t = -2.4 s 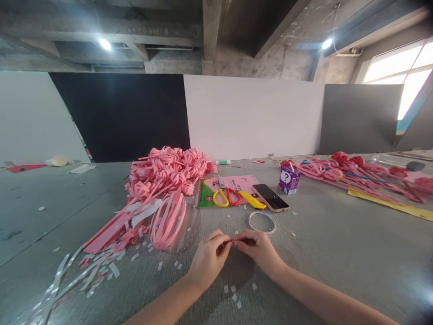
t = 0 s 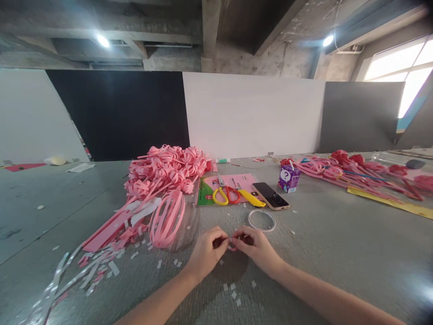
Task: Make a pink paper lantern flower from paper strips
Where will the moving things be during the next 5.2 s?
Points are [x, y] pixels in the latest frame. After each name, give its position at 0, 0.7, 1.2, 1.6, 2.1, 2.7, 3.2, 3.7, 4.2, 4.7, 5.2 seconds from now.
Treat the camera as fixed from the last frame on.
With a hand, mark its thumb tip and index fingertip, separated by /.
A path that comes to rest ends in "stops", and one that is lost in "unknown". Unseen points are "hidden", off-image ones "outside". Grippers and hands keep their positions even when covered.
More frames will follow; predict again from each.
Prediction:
small pink paper ring: [231, 243] [231, 243] [232, 240] [232, 242] [231, 242] [239, 228] [234, 236] [231, 239] [232, 242] [231, 242] [232, 246]
left hand: [229, 239]/[230, 249] [228, 239]/[230, 247] [228, 239]/[234, 239] [230, 240]/[234, 244] [227, 239]/[232, 244] [222, 237]/[225, 235] [229, 235]/[232, 241] [229, 235]/[229, 242] [233, 242]/[233, 250] [228, 240]/[230, 246] [230, 246]/[232, 252]
right hand: [234, 239]/[232, 242] [235, 242]/[234, 247] [235, 237]/[232, 243] [234, 241]/[230, 246] [234, 240]/[231, 247] [243, 225]/[239, 227] [239, 231]/[238, 234] [234, 236]/[234, 239] [234, 238]/[235, 243] [235, 239]/[234, 245] [236, 247]/[235, 251]

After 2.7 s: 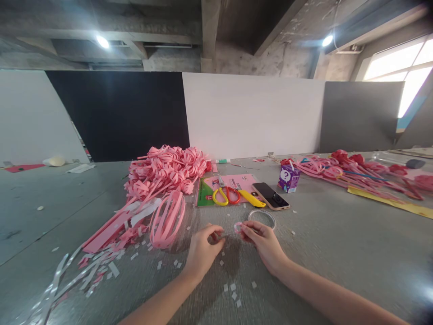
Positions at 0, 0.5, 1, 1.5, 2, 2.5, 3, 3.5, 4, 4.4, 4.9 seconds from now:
small pink paper ring: [239, 228] [235, 236] [231, 239] [232, 243] [231, 243] [233, 246] [232, 244] [232, 242] [233, 242] [237, 232] [237, 232]
left hand: [222, 238]/[225, 236] [229, 236]/[232, 242] [229, 236]/[229, 243] [233, 243]/[233, 251] [228, 240]/[230, 247] [230, 246]/[232, 253] [228, 241]/[229, 247] [228, 241]/[234, 246] [231, 241]/[234, 249] [230, 238]/[228, 256] [234, 248]/[239, 239]
right hand: [243, 226]/[239, 228] [239, 231]/[238, 235] [234, 236]/[234, 240] [235, 238]/[235, 243] [235, 240]/[234, 245] [237, 248]/[235, 252] [236, 243]/[234, 245] [236, 239]/[236, 245] [235, 240]/[235, 249] [241, 228]/[240, 233] [242, 227]/[240, 233]

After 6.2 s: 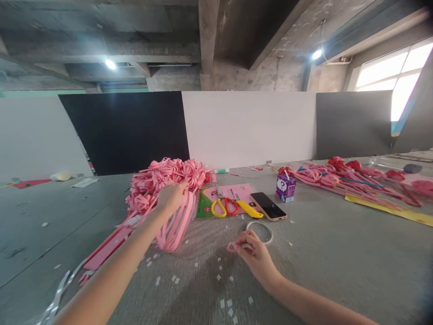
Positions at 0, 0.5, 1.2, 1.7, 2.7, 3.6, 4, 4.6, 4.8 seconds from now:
pink paper strip lantern: [176, 220] [227, 231] [228, 242] stops
left hand: [183, 191]/[190, 189] [217, 205]/[227, 200] [214, 238]/[228, 222] [216, 257]/[228, 239] [222, 256]/[225, 249] [220, 255]/[228, 245] stops
right hand: [236, 244]/[237, 249] [252, 255]/[247, 257] [243, 253]/[236, 251] [235, 246]/[230, 250] [233, 249]/[232, 257] [237, 248]/[236, 257] [238, 247]/[232, 251] stops

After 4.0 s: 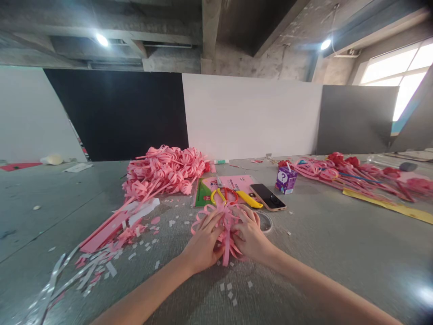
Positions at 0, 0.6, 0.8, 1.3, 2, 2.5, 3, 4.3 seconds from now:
left hand: [222, 244]/[228, 231] [221, 244]/[229, 230] [221, 245]/[228, 232] [222, 244]/[225, 241] [224, 245]/[228, 250] stops
right hand: [237, 234]/[231, 239] [237, 236]/[230, 237] [238, 235]/[230, 237] [237, 236]/[231, 238] [238, 238]/[232, 239] [237, 240]/[232, 244] [236, 239]/[231, 241] [236, 244]/[234, 249]

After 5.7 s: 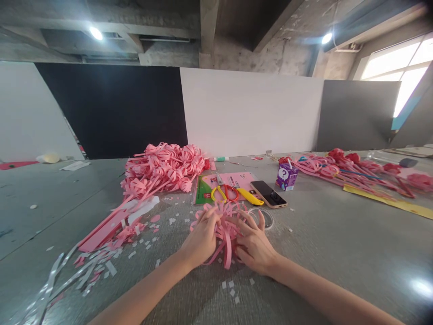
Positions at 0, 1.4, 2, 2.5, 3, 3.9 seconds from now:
pink paper strip lantern: [225, 232] [225, 232] [225, 232] [226, 232] [228, 232] [230, 220]
left hand: [207, 231]/[222, 226] [207, 231]/[223, 224] [208, 230]/[223, 226] [210, 229]/[222, 225] [214, 224]/[224, 216] [213, 196]/[225, 188]
right hand: [240, 246]/[235, 254] [237, 246]/[235, 254] [237, 238]/[234, 247] [235, 247]/[235, 254] [249, 235]/[238, 226] [256, 227]/[252, 212]

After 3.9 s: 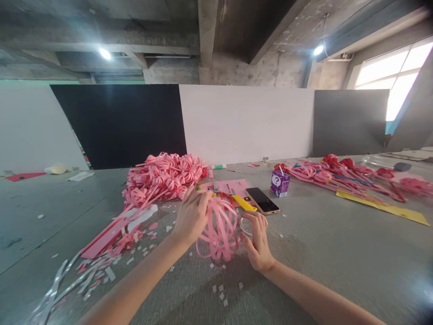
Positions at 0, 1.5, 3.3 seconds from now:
pink paper strip lantern: [219, 227] [215, 202] [173, 218]
left hand: [205, 204]/[215, 196] [202, 173]/[216, 169] [189, 193]/[189, 189]
right hand: [243, 233]/[241, 219] [240, 229]/[238, 221] [236, 229]/[233, 228]

